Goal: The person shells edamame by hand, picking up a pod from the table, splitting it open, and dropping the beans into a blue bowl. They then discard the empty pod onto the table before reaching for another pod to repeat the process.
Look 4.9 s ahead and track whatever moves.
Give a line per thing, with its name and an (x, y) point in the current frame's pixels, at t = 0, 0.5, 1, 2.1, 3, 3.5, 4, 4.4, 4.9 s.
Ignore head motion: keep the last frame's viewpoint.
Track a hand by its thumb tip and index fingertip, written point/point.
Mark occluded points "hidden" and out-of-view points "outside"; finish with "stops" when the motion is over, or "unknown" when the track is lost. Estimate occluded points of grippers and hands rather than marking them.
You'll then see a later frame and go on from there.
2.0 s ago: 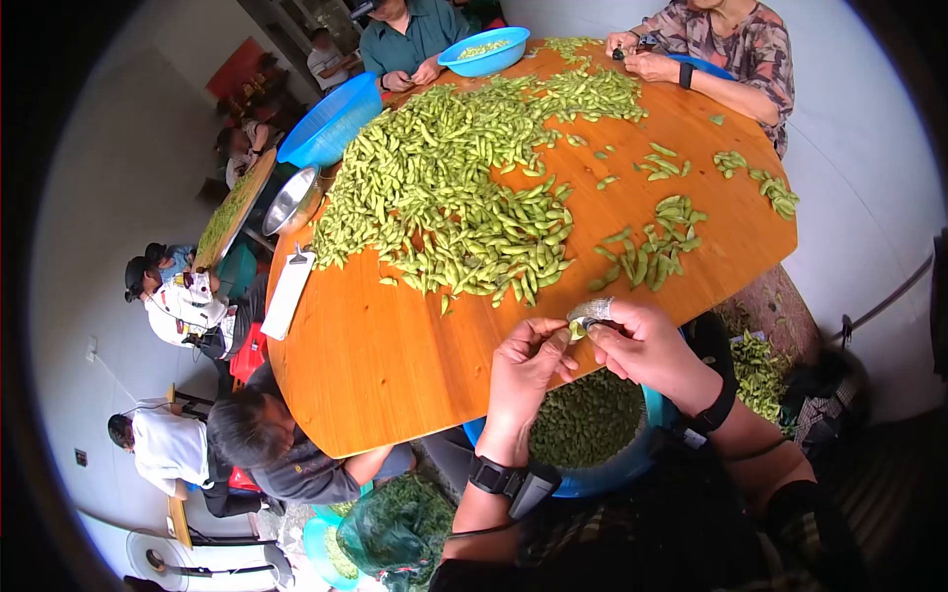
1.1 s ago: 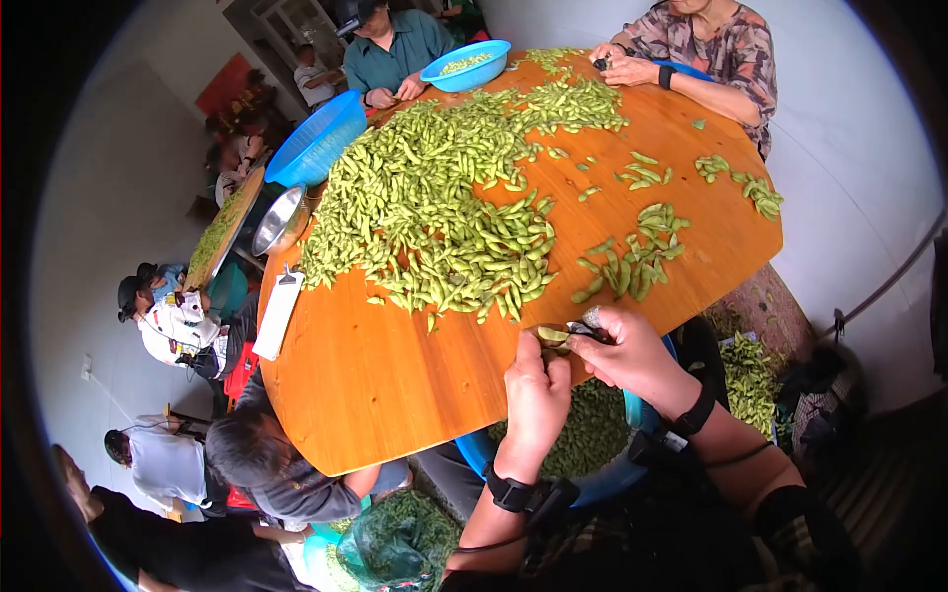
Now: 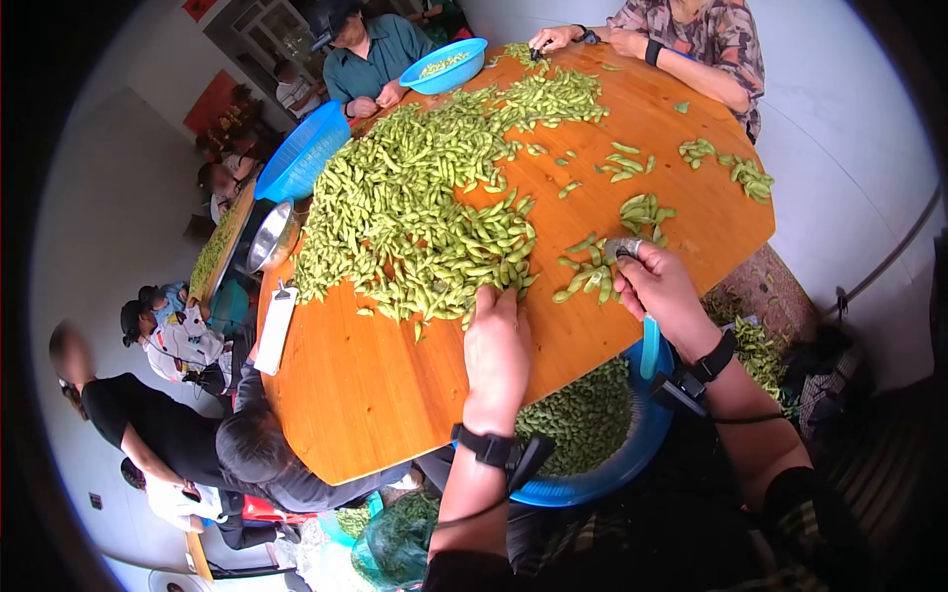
small knife with turquoise handle: (647, 318) (615, 342) (598, 374) (593, 372) (570, 363) (576, 382) (554, 329) (516, 339) (520, 338)
green edamame pod: hidden hidden (539, 343) (540, 346) (518, 343) (520, 339) (494, 357) (481, 348) (493, 353)
left hand: (517, 315)/(516, 300) (514, 324)/(513, 319) (541, 357)/(532, 321) (542, 362)/(537, 329) (512, 345)/(523, 325) (509, 353)/(517, 323) (479, 342)/(491, 317) (457, 334)/(488, 316) (483, 341)/(493, 327)
right hand: (623, 261)/(610, 260) (584, 313)/(572, 309) (561, 358)/(560, 367) (562, 359)/(565, 371) (535, 350)/(524, 354) (540, 343)/(527, 338) (535, 334)/(547, 320) (504, 347)/(503, 332) (505, 345)/(510, 329)

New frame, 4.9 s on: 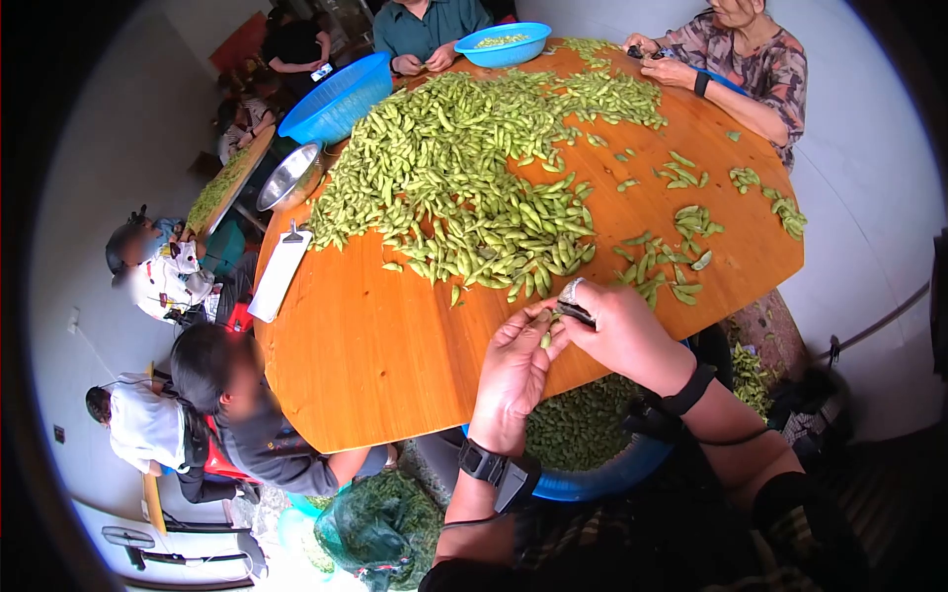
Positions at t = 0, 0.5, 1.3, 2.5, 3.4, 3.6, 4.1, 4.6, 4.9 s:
small knife with turquoise handle: (581, 317) (657, 275) (623, 320) (632, 362) (639, 355) (627, 358) (616, 314) (678, 262) (670, 294)
green edamame pod: (548, 329) (640, 262) hidden hidden hidden hidden hidden hidden hidden
green edamame pod: hidden hidden (521, 288) (577, 324) (585, 298) (575, 309) (592, 302) (654, 249) hidden
left hand: (539, 315)/(551, 301) (591, 383)/(601, 371) (542, 317)/(536, 309) (574, 337)/(572, 305) (541, 314)/(543, 302) (559, 318)/(566, 306) (574, 322)/(578, 311) (595, 404)/(599, 393) (568, 309)/(566, 302)
right hand: (564, 322)/(571, 307) (652, 278)/(663, 273) (607, 321)/(594, 319) (597, 337)/(595, 344) (606, 307)/(593, 298) (583, 325)/(584, 324) (599, 315)/(619, 317) (666, 263)/(668, 269) (658, 291)/(642, 280)

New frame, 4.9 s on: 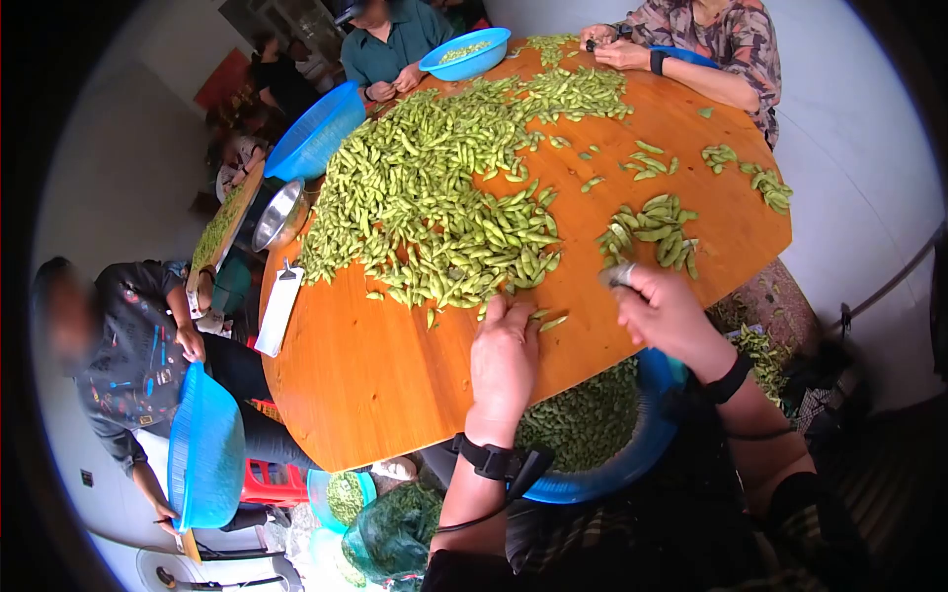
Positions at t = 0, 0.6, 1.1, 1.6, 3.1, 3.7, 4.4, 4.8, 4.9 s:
small knife with turquoise handle: (634, 296) (606, 353) (602, 355) (597, 344) (605, 347) (584, 351) (655, 312) stops
green edamame pod: (536, 314) (555, 330) (555, 334) (537, 324) (550, 336) (533, 333) (609, 256) hidden hidden
left hand: (530, 322)/(528, 316) (556, 346)/(550, 310) (549, 345)/(554, 319) (522, 326)/(527, 316) (545, 339)/(549, 312) (535, 339)/(544, 314) (550, 422)/(564, 407) (524, 335)/(523, 328) (519, 333)/(517, 328)
right hand: (619, 295)/(603, 285) (576, 341)/(571, 351) (569, 340)/(568, 348) (568, 342)/(558, 337) (573, 335)/(569, 346) (557, 344)/(544, 341) (622, 258)/(614, 267) (629, 258)/(622, 266) (629, 257)/(623, 266)

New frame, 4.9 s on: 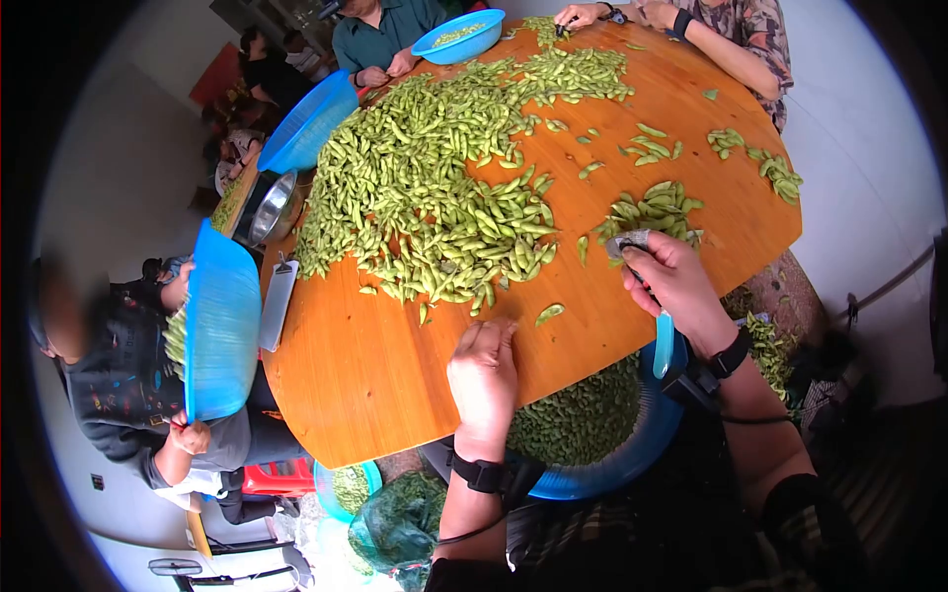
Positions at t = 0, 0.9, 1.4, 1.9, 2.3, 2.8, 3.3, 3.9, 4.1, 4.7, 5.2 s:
small knife with turquoise handle: (659, 305) (671, 295) (668, 298) (600, 337) (592, 345) (583, 345) (584, 340) (586, 347) (586, 347) (653, 316) (642, 308)
green edamame pod: hidden hidden hidden hidden (534, 317) (531, 322) (527, 319) (530, 319) (531, 318) (599, 263) hidden
left hand: (512, 331)/(510, 325) (517, 335)/(521, 319) (491, 295)/(478, 295) (514, 316)/(502, 309) (537, 328)/(533, 307) (537, 332)/(531, 324) (519, 324)/(523, 302) (516, 332)/(527, 306) (519, 333)/(531, 306) (549, 417)/(563, 393) (492, 281)/(489, 271)
right hand: (629, 251)/(622, 261) (663, 231)/(648, 230) (655, 240)/(637, 240) (570, 319)/(559, 323) (555, 331)/(546, 336) (550, 331)/(541, 339) (553, 324)/(542, 328) (553, 327)/(535, 322) (555, 327)/(539, 323) (616, 263)/(613, 274) (614, 283)/(603, 282)

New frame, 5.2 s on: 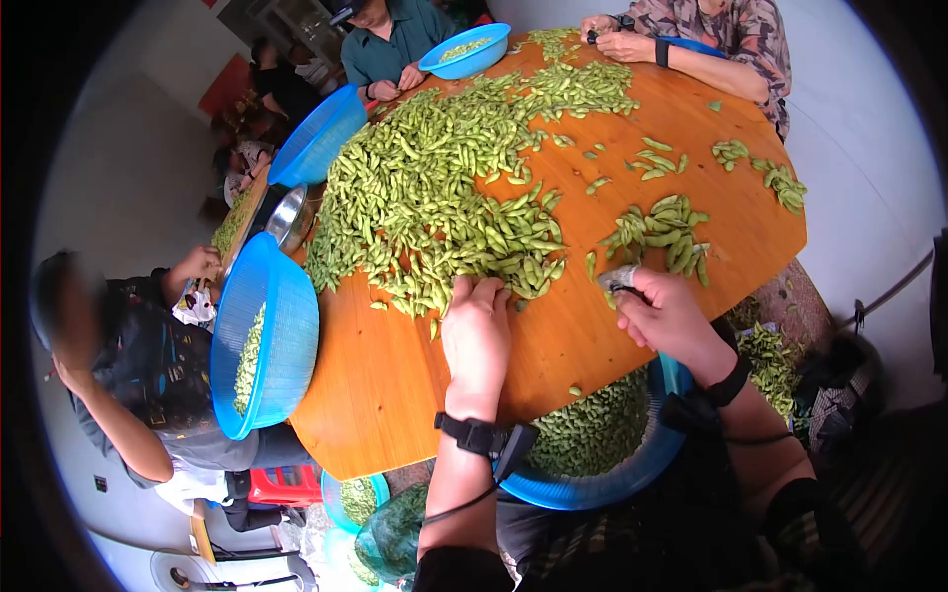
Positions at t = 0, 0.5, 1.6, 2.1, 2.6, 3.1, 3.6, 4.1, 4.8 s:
small knife with turquoise handle: (649, 323) (600, 361) (596, 356) (593, 357) (589, 370) stops
green edamame pod: hidden (542, 332) (543, 340) (539, 334) (530, 348) (525, 336) (539, 342) (543, 342) (533, 340)
left hand: (502, 297)/(499, 288) (542, 349)/(537, 317) (547, 352)/(543, 318) (539, 344)/(545, 317) (527, 349)/(534, 332) (538, 351)/(524, 314) (547, 354)/(538, 318) (554, 356)/(548, 321) (541, 343)/(554, 333)
right hand: (621, 298)/(611, 298) (566, 347)/(550, 343) (566, 347)/(556, 350) (563, 349)/(559, 359) (560, 362)/(557, 367) (553, 352)/(551, 361) (561, 354)/(557, 362) (564, 353)/(560, 365) (555, 353)/(538, 344)

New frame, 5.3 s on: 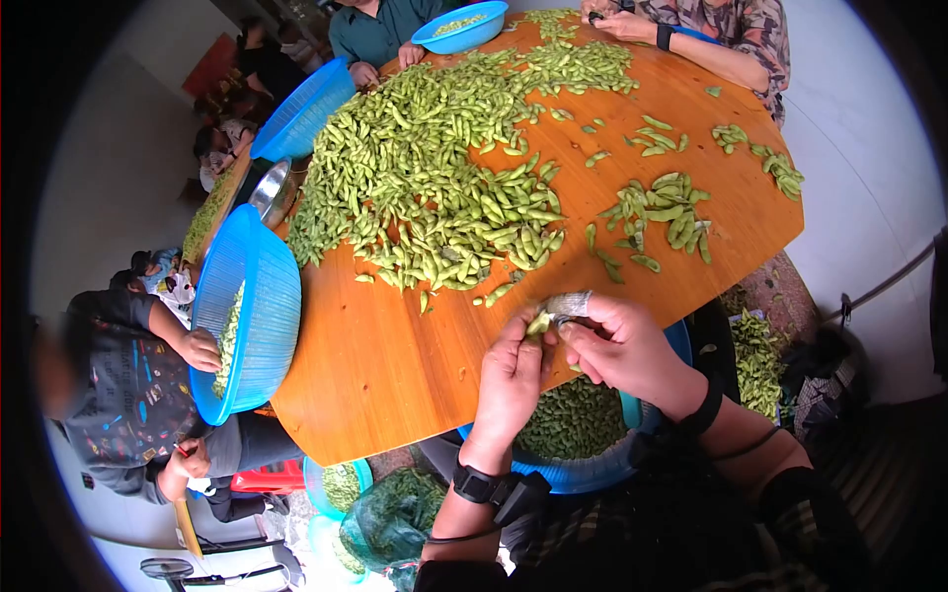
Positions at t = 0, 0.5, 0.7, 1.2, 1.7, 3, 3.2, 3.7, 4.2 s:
small knife with turquoise handle: (604, 349) (682, 296) (644, 326) (615, 349) (613, 342) (690, 280) (632, 294) (654, 251) (613, 324)
green edamame pod: (539, 323) (629, 243) hidden hidden hidden hidden hidden hidden hidden
green edamame pod: hidden hidden hidden (557, 316) (553, 313) (652, 232) hidden hidden hidden
left hand: (537, 341)/(553, 321) (504, 303)/(501, 288) (501, 296)/(494, 285) (560, 335)/(553, 300) (551, 332)/(554, 304) (551, 398)/(560, 385) (547, 373)/(550, 363) (546, 266)/(541, 263) (559, 309)/(555, 293)
right hand: (567, 332)/(550, 323) (653, 249)/(638, 246) (613, 301)/(590, 295) (583, 332)/(584, 348) (575, 326)/(566, 332) (662, 225)/(647, 218) (610, 285)/(606, 277) (653, 257)/(646, 249) (586, 313)/(575, 320)

